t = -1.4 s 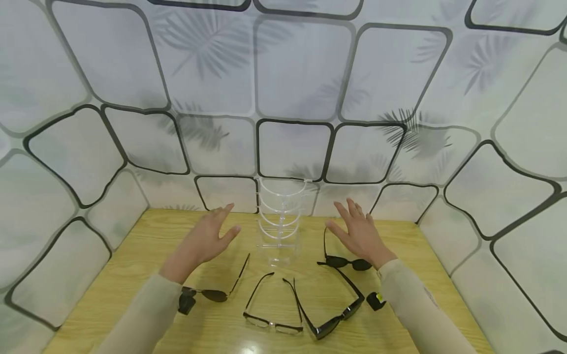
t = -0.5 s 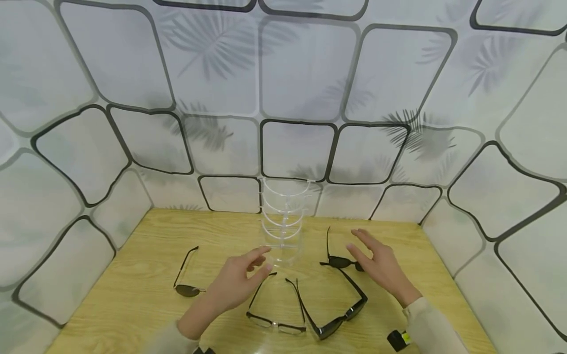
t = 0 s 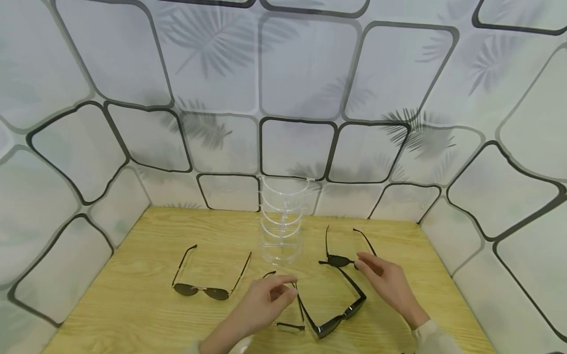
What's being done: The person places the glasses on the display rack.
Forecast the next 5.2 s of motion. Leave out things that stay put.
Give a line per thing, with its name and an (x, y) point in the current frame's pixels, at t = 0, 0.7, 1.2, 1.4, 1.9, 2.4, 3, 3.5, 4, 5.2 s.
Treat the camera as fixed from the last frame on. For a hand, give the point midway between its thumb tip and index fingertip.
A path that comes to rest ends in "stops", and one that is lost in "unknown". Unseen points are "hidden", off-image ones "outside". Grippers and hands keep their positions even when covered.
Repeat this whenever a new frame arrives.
thick-framed black sunglasses: (341, 318) (341, 318) (341, 317) (342, 317) (340, 313) (327, 302) (307, 286) (290, 273) (285, 263) (282, 247)
left hand: (299, 285) (316, 314) (324, 324) (324, 325) (320, 319) (304, 299) (281, 277) (264, 263) (260, 252) (258, 233)
right hand: (356, 256) (355, 273) (354, 280) (354, 281) (353, 277) (343, 275) (327, 263) (313, 256) (309, 247) (306, 232)

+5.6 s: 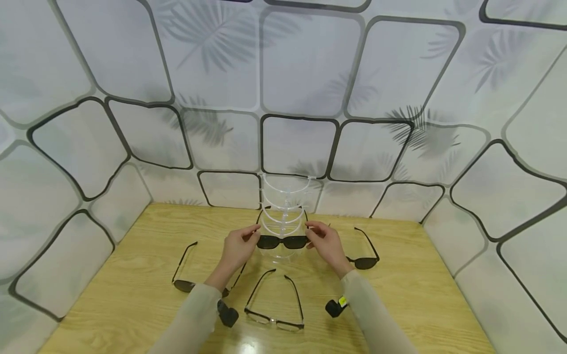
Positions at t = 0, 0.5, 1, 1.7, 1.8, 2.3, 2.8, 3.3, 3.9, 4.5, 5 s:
left hand: (260, 229) (262, 227) (262, 225) (262, 226) (262, 226) (262, 226) (262, 227) (260, 226) (252, 243) (254, 273) (253, 288)
right hand: (306, 228) (306, 226) (305, 225) (305, 225) (305, 225) (305, 226) (305, 226) (309, 224) (318, 238) (316, 268) (311, 289)

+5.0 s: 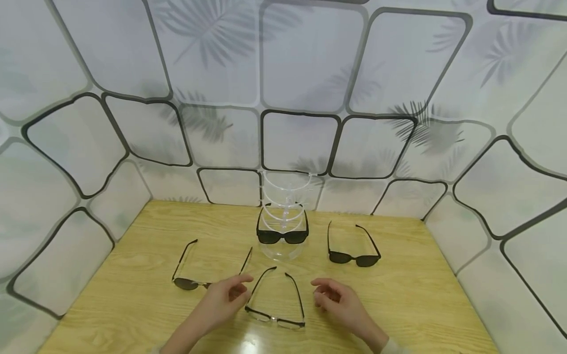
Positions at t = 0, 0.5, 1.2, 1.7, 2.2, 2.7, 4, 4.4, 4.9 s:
thin-framed clear-lens eyeglasses: (274, 319) (274, 319) (274, 319) (274, 319) (276, 311) (280, 292) (283, 241) (284, 230) (284, 225)
left hand: (253, 286) (254, 294) (257, 300) (256, 300) (257, 294) (259, 279) (262, 232) (262, 221) (264, 216)
right hand: (312, 288) (304, 302) (300, 311) (300, 313) (302, 303) (308, 279) (310, 230) (309, 221) (308, 216)

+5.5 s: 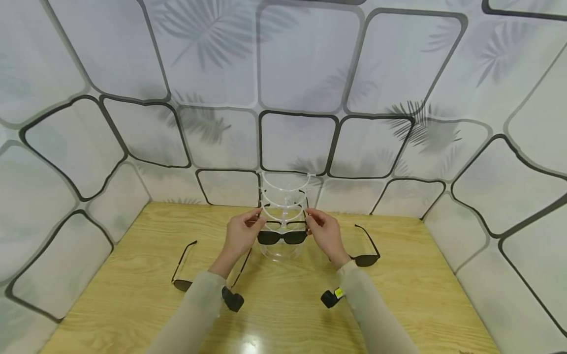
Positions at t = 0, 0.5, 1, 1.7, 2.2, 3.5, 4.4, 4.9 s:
left hand: (263, 213) (264, 213) (264, 214) (264, 215) (265, 216) (226, 239) (171, 259) (175, 267)
right hand: (306, 213) (305, 213) (305, 214) (305, 215) (306, 216) (290, 243) (243, 280) (233, 288)

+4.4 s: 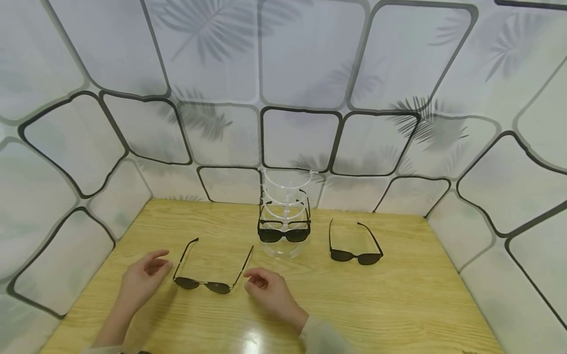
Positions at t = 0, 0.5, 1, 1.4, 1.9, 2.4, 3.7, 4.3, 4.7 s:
metal-framed aviator sunglasses: (202, 283) (202, 283) (202, 284) (202, 285) (200, 282) (205, 276) (241, 260) (262, 246) (274, 234)
left hand: (172, 257) (176, 265) (177, 270) (178, 271) (175, 270) (176, 265) (207, 247) (230, 235) (242, 222)
right hand: (244, 279) (234, 286) (230, 287) (229, 286) (229, 283) (235, 269) (274, 252) (297, 236) (308, 221)

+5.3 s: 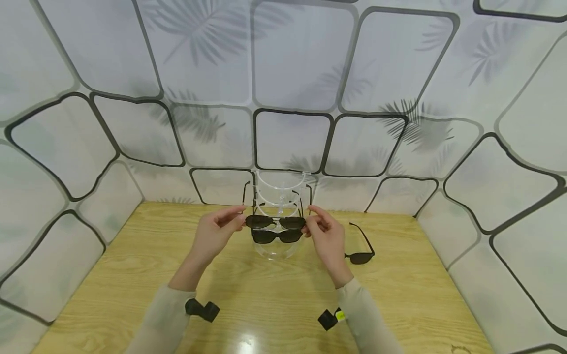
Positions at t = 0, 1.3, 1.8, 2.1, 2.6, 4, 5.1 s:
metal-framed aviator sunglasses: (276, 220) (279, 208) stops
left hand: (245, 212) (251, 203) (252, 202) (252, 201) (252, 201) (252, 202) (255, 223)
right hand: (308, 212) (311, 200) (309, 200) (309, 200) (308, 200) (307, 201) (318, 210)

